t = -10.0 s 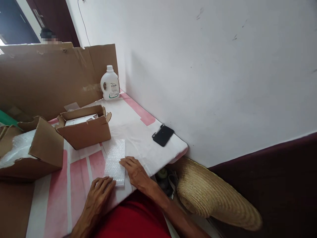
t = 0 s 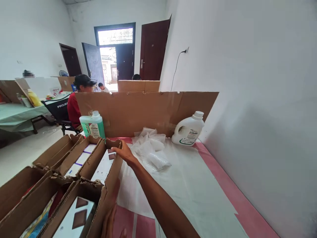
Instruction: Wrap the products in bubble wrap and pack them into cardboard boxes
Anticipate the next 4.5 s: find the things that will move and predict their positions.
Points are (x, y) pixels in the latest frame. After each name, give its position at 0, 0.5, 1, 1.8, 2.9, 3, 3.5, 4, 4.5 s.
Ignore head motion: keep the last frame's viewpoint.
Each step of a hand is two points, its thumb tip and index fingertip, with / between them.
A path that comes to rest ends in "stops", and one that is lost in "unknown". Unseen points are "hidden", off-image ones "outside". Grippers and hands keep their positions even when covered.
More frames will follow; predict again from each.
open cardboard box with white carton: (106, 169) (123, 171) (119, 164) (128, 166) (143, 196) stops
large bubble wrap sheet: (158, 161) (158, 161) (158, 161) (158, 161) (158, 161) (158, 161) (179, 145) outside outside
right hand: (115, 147)/(117, 143) (152, 169)/(147, 164) (143, 162)/(146, 164) (139, 188)/(146, 166) (179, 186)/(173, 177) (167, 169)/(164, 160) (188, 152)/(188, 157) outside outside

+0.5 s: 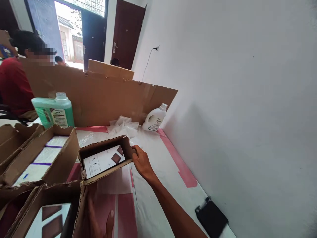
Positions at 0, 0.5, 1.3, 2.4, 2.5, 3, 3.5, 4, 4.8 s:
open cardboard box with white carton: (105, 162) (102, 155) (111, 156) (127, 179) stops
large bubble wrap sheet: (139, 145) (139, 145) (139, 145) (139, 145) (139, 145) (156, 130) (226, 222) outside outside
left hand: (109, 208)/(99, 194) (109, 198)/(87, 187) (107, 173)/(84, 171) (115, 199)/(107, 191) (115, 198)/(108, 190) unknown
right hand: (134, 154)/(129, 151) (125, 149)/(128, 150) (122, 174)/(126, 152) (151, 164)/(147, 157) (142, 152)/(139, 145) (160, 136)/(159, 140) (216, 205)/(205, 200) outside outside

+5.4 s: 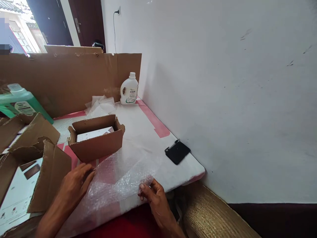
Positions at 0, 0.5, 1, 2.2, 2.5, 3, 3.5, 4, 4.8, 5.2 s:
large bubble wrap sheet: (116, 185) (121, 183) (128, 181) (118, 199) (117, 193) (117, 187) (116, 186) (115, 186) (120, 177) (122, 175)
left hand: (96, 172)/(95, 174) (107, 204)/(113, 191) (100, 193)/(101, 176) (72, 230)/(85, 211) (76, 228)/(84, 211) (82, 213)/(79, 206) (83, 210)/(79, 200) (94, 218)/(102, 204) (107, 210)/(112, 196) (107, 212)/(112, 199)
right hand: (141, 185)/(141, 187) (138, 205)/(148, 221) (85, 205)/(92, 173) (159, 194)/(150, 183) (156, 183)/(150, 182) (153, 176)/(154, 181) (151, 173)/(153, 178) (150, 170)/(152, 177) (151, 163)/(152, 157) (103, 222)/(104, 190)

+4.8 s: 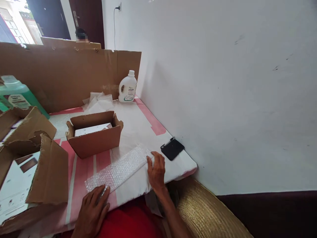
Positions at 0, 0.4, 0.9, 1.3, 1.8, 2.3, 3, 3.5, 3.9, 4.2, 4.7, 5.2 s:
large bubble wrap sheet: (118, 171) (119, 168) (119, 170) (118, 169) (123, 173) (128, 172) (130, 165) (133, 164) (133, 167) stops
left hand: (105, 202)/(110, 188) (104, 204)/(109, 191) (102, 200)/(106, 189) (98, 198)/(104, 192) (110, 208)/(112, 198) (117, 205)/(121, 196) (120, 177)/(119, 167) (122, 186)/(131, 182) (125, 186)/(133, 183) (130, 163)/(132, 155) (133, 186)/(141, 175) (131, 188)/(140, 177)
right hand: (148, 157)/(149, 152) (100, 212)/(102, 183) (148, 164)/(149, 155) (150, 152)/(149, 153) (150, 147)/(148, 145) (127, 197)/(121, 198) (135, 179)/(136, 174) (140, 178)/(140, 170) (144, 181)/(136, 170) (141, 178)/(138, 175) (147, 169)/(147, 163) (136, 163)/(141, 158)

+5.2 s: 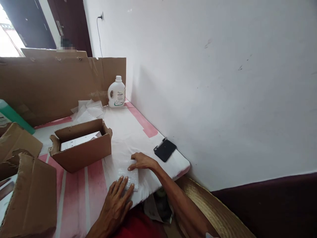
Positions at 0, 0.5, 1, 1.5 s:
large bubble wrap sheet: (127, 175) (122, 136) (86, 135) (86, 139)
left hand: (127, 199)/(134, 185) (101, 183)/(101, 169) (78, 139)/(82, 140) (78, 136)/(80, 139)
right hand: (130, 171)/(134, 165) (127, 134)/(132, 139) (88, 143)/(92, 138) (90, 134)/(89, 134)

